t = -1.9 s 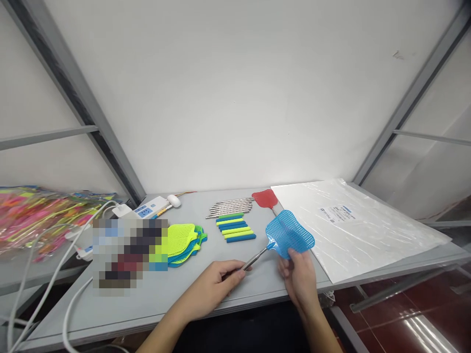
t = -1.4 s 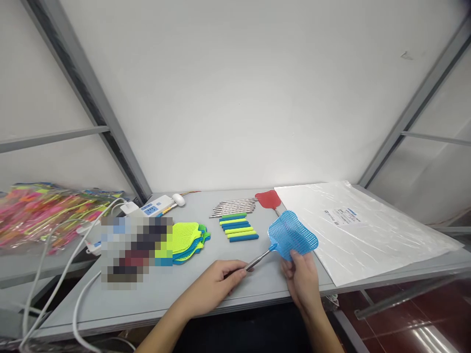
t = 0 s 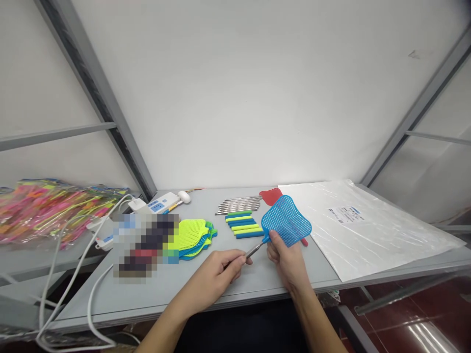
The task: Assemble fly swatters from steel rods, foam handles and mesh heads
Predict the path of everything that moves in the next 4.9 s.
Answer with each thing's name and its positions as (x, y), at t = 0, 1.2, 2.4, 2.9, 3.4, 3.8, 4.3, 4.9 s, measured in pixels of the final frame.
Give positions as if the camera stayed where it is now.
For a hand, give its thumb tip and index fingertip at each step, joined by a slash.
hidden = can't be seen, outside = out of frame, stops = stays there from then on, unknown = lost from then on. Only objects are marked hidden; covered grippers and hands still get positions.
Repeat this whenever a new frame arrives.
blue fly swatter with telescopic rod: (266, 239) (242, 233) (189, 245) (192, 246) (168, 240) (183, 243) (179, 241) (190, 231)
left hand: (248, 259)/(251, 273) (242, 235)/(244, 229) (213, 248)/(219, 244) (233, 245)/(242, 241) (190, 236)/(206, 239) (232, 240)/(245, 237) (208, 238)/(225, 240) (248, 232)/(261, 234)
right hand: (273, 231)/(280, 243) (264, 256)/(259, 250) (271, 257)/(267, 256) (267, 254)/(262, 253) (279, 250)/(277, 252) (271, 253)/(268, 245) (283, 248)/(282, 249) (295, 243)/(293, 242)

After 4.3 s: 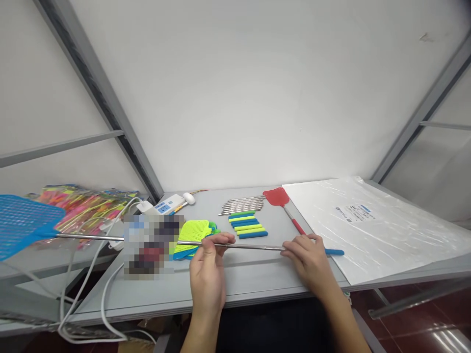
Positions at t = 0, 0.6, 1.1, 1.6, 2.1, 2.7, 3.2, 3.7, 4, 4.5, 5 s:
blue fly swatter with telescopic rod: (180, 242) (192, 232) (196, 223) (207, 223) (200, 222) (198, 229) (195, 227) (181, 235) (178, 234) (209, 235) (226, 236)
left hand: (207, 240)/(225, 241) (247, 233)/(261, 234) (266, 230)/(273, 228) (273, 229)/(281, 228) (229, 224)/(238, 224) (264, 234)/(265, 232) (257, 234)/(259, 231) (166, 228)/(183, 222) (184, 228)/(195, 226) (242, 235)/(247, 230) (185, 235)/(201, 220)
right hand: (285, 249)/(284, 249) (298, 243)/(296, 243) (313, 242)/(308, 238) (321, 238)/(316, 238) (320, 241)/(316, 238) (305, 241)/(299, 239) (299, 243)/(295, 241) (299, 243)/(295, 242) (303, 242)/(298, 238) (297, 242)/(292, 241) (300, 243)/(295, 240)

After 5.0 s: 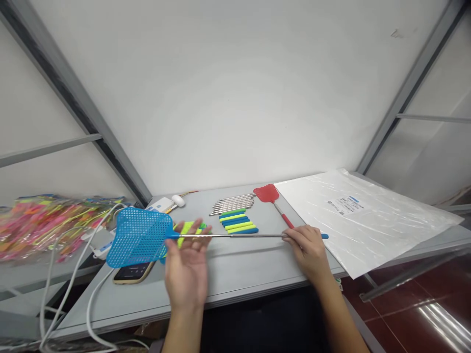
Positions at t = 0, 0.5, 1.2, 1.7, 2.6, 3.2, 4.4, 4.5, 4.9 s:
blue fly swatter with telescopic rod: (213, 236) (227, 240) (236, 237) (287, 198) (288, 202) (286, 202) (276, 199) stops
blue foam handle: (244, 231) (244, 231) (244, 231) (244, 231) (244, 231) (244, 231) (215, 248) (216, 250) (228, 254)
left hand: (170, 239)/(187, 223) (193, 233)/(193, 226) (224, 231)/(224, 223) (275, 247)/(279, 236) (302, 239)/(293, 218) (271, 241)/(269, 225) (223, 249)/(218, 246) (225, 250)/(220, 247) (240, 255)/(231, 254)
right hand: (287, 237)/(283, 236) (280, 240)/(275, 238) (261, 251)/(258, 247) (298, 210)/(296, 206) (293, 213)/(294, 213) (289, 208)/(288, 208) (210, 217)/(212, 218) (210, 217)/(211, 219) (210, 209)/(212, 210)

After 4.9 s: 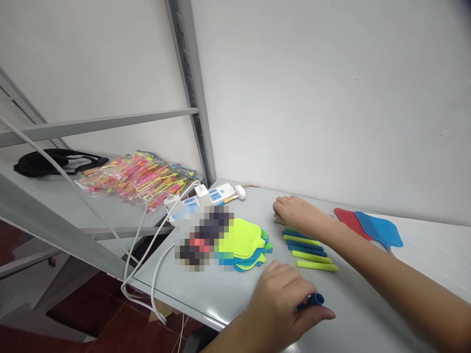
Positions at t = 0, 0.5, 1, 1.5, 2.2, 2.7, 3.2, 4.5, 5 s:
blue foam handle: (311, 300) (305, 284) (312, 287) (327, 300) (325, 295) (324, 293) (326, 297) (328, 304) (331, 294)
steel rod: hidden (345, 231) (376, 280) (376, 293) (396, 309) (412, 307) (410, 315) (363, 310) (364, 299)
left hand: (338, 321)/(316, 303) (318, 293)/(314, 291) (321, 298)/(319, 294) (329, 309)/(340, 305) (329, 306)/(333, 298) (325, 303)/(331, 296) (327, 308)/(330, 297) (333, 319)/(331, 309) (335, 304)/(334, 298)
right hand: (278, 213)/(279, 215) (401, 220)/(404, 221) (434, 270)/(439, 274) (407, 277)/(415, 279) (410, 301)/(392, 315) (463, 311)/(417, 307) (461, 319)/(414, 314) (392, 316)/(386, 325) (417, 338)/(403, 297)

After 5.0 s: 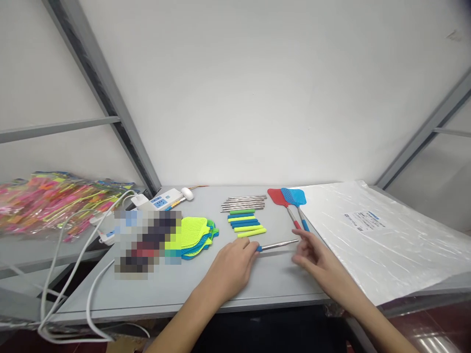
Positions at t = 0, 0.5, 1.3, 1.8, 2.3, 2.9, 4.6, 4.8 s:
blue foam handle: (256, 249) (258, 249) (243, 244) (243, 244) (247, 243) (186, 234) (224, 260) (226, 265)
steel rod: (278, 245) (278, 247) (273, 238) (273, 238) (271, 239) (205, 210) (253, 246) (254, 253)
blue mesh swatter head: hidden hidden hidden hidden hidden hidden (320, 239) (284, 239)
left hand: (257, 254)/(260, 251) (258, 251)/(262, 251) (237, 282)/(231, 253) (239, 284)/(230, 253) (249, 261)/(247, 242) (198, 242)/(187, 239) (229, 265)/(231, 266) (228, 267)/(231, 266)
right hand: (295, 252)/(294, 233) (316, 258)/(325, 242) (276, 270)/(281, 240) (278, 270)/(282, 242) (279, 269)/(282, 245) (245, 241)/(241, 241) (320, 242)/(318, 230) (295, 252)/(288, 246)

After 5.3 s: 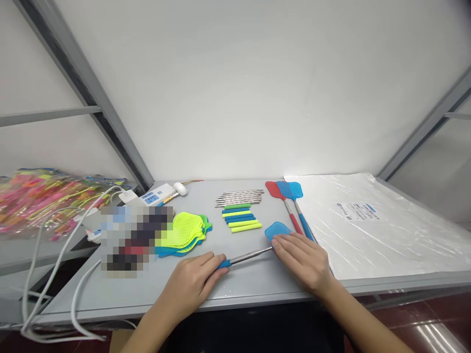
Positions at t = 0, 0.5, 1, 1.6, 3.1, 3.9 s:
blue foam handle: (221, 265) (214, 276) (202, 305) hidden (184, 261) (179, 239)
steel rod: (250, 255) (246, 259) (245, 264) (248, 259) hidden (250, 230)
blue mesh swatter head: (280, 233) (282, 231) (293, 220) (291, 219) (307, 217) (288, 221)
left hand: (222, 270)/(225, 263) (218, 284)/(223, 271) (216, 280)/(228, 305) (227, 284)/(230, 290) (256, 238)/(253, 243) (239, 232)/(235, 241)
right hand: (282, 251)/(268, 247) (281, 251)/(266, 248) (280, 260)/(271, 251) (274, 258)/(278, 259) (300, 223)/(293, 206) (280, 220)/(279, 219)

